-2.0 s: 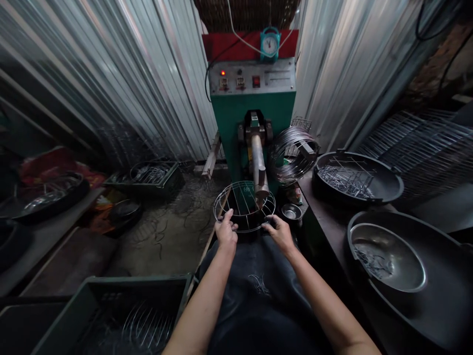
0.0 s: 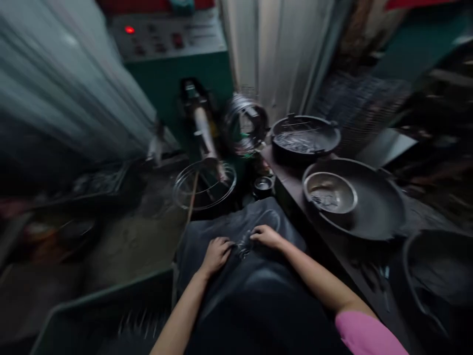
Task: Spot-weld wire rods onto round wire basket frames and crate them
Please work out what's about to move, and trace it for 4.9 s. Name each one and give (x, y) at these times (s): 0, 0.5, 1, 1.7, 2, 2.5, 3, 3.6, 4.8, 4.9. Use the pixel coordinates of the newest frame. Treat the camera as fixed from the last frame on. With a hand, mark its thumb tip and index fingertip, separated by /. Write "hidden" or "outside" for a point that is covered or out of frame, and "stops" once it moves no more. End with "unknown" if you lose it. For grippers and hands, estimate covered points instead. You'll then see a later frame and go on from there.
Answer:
short wire rod: hidden (267, 219) (262, 219) (258, 215) (265, 214) (262, 215) hidden hidden hidden hidden
left hand: (229, 249)/(234, 246) (225, 253)/(229, 243) (231, 242)/(233, 241) (178, 210)/(176, 211) (175, 191)/(178, 196) (184, 185)/(181, 192) (182, 189)/(175, 193) (183, 190)/(175, 193) (187, 181)/(181, 187) (188, 182)/(181, 188)
right hand: (250, 239)/(249, 240) (264, 224)/(262, 224) (262, 223)/(260, 221) (258, 216)/(263, 218) (264, 217)/(264, 217) (261, 214)/(262, 215) (214, 191)/(217, 192) (217, 193)/(218, 195) (218, 183)/(220, 184) (222, 182)/(223, 184)

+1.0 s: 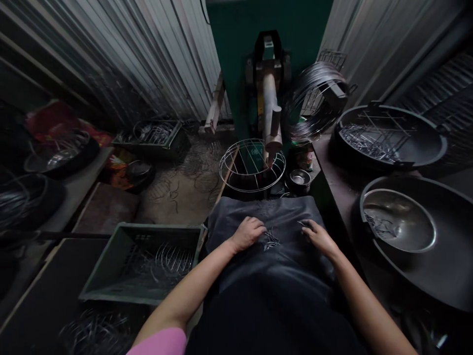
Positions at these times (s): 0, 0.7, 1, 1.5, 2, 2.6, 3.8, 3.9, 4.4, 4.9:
left hand: (264, 233)/(265, 232) (226, 187)/(223, 185) (228, 166)/(228, 172) (236, 163)/(231, 169) (235, 167)/(227, 169) (237, 169)/(227, 169) (242, 161)/(233, 164) (242, 161)/(233, 165) (241, 163)/(232, 168) (236, 165)/(235, 175)
right hand: (302, 228)/(299, 224) (303, 220)/(306, 223) (307, 222)/(305, 222) (305, 219)/(304, 218) (268, 180)/(268, 181) (269, 183)/(269, 184) (273, 172)/(272, 174) (277, 173)/(276, 174) (302, 213)/(299, 208) (303, 216)/(301, 215)

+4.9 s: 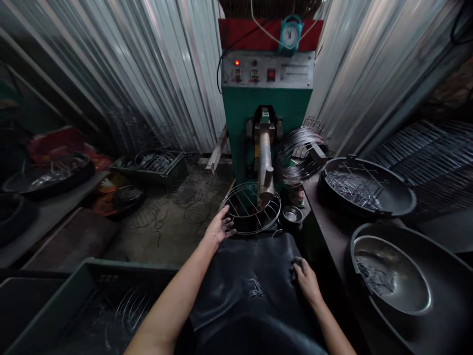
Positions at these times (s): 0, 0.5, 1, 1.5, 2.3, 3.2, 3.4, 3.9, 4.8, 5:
left hand: (230, 205)/(227, 214) (232, 209)/(223, 211) (232, 211)/(222, 213) (232, 213)/(222, 215) (237, 202)/(227, 204) (239, 197)/(229, 203) (238, 197)/(228, 203) (236, 195)/(231, 201) (238, 207)/(228, 209) (237, 208)/(228, 211)
right hand: (294, 263)/(292, 260) (289, 239)/(286, 237) (262, 230)/(261, 232) (262, 231)/(261, 232) (265, 222)/(263, 222) (269, 216)/(266, 215) (284, 232)/(280, 227) (289, 261)/(290, 258) (285, 248)/(286, 242) (281, 261)/(281, 261)

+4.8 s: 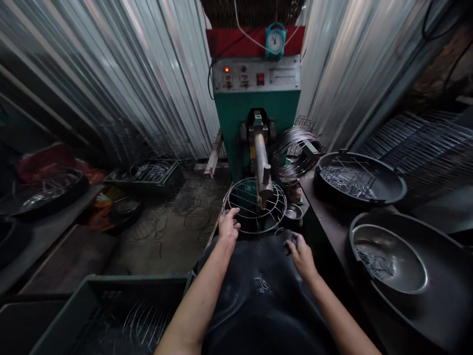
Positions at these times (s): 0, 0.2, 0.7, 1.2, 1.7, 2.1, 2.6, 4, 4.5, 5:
round wire basket frame: (254, 205) (255, 206) (250, 202) (247, 198) (247, 199) (252, 201) (251, 205) (247, 200) stops
left hand: (239, 208)/(229, 211) (238, 209)/(229, 213) (237, 206)/(227, 208) (238, 204)/(228, 206) (239, 200)/(230, 206) (229, 189)/(226, 195) (227, 198)/(221, 205) (232, 200)/(226, 206) stops
right hand: (288, 243)/(288, 238) (285, 256)/(285, 257) (264, 223)/(261, 220) (264, 218)/(262, 218) (263, 213)/(261, 215) (290, 239)/(286, 237) (290, 250)/(286, 250) (266, 218)/(263, 217) (265, 214)/(263, 214) (280, 221)/(277, 215)

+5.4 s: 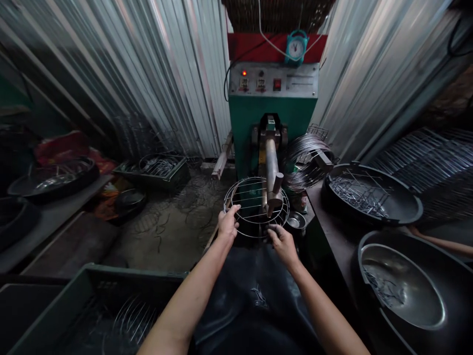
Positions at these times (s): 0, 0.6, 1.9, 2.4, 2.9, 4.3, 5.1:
round wire basket frame: (256, 206) (256, 206) (276, 222) (276, 222) (276, 222) (256, 216) (258, 212)
right hand: (268, 230)/(265, 229) (269, 225)/(266, 225) (251, 293)/(260, 303) (278, 291)/(277, 287) (299, 290)/(292, 286) (295, 255)/(292, 253) (270, 236)/(269, 236)

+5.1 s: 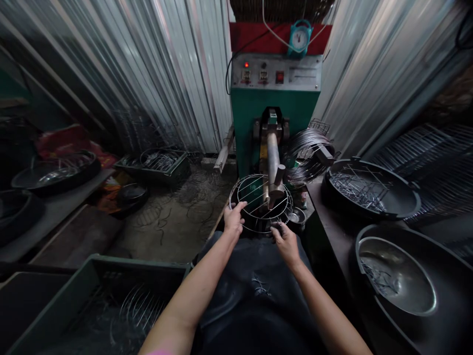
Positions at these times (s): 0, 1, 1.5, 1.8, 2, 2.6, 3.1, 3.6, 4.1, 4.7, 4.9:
right hand: (271, 227)/(270, 227) (271, 222)/(269, 222) (271, 217)/(270, 217) (286, 225)/(283, 222) (295, 248)/(290, 243) (298, 260)/(296, 256) (295, 263)/(296, 264) (280, 228)/(277, 227) (271, 223)/(269, 223) (271, 219)/(269, 219) (272, 217)/(269, 217)

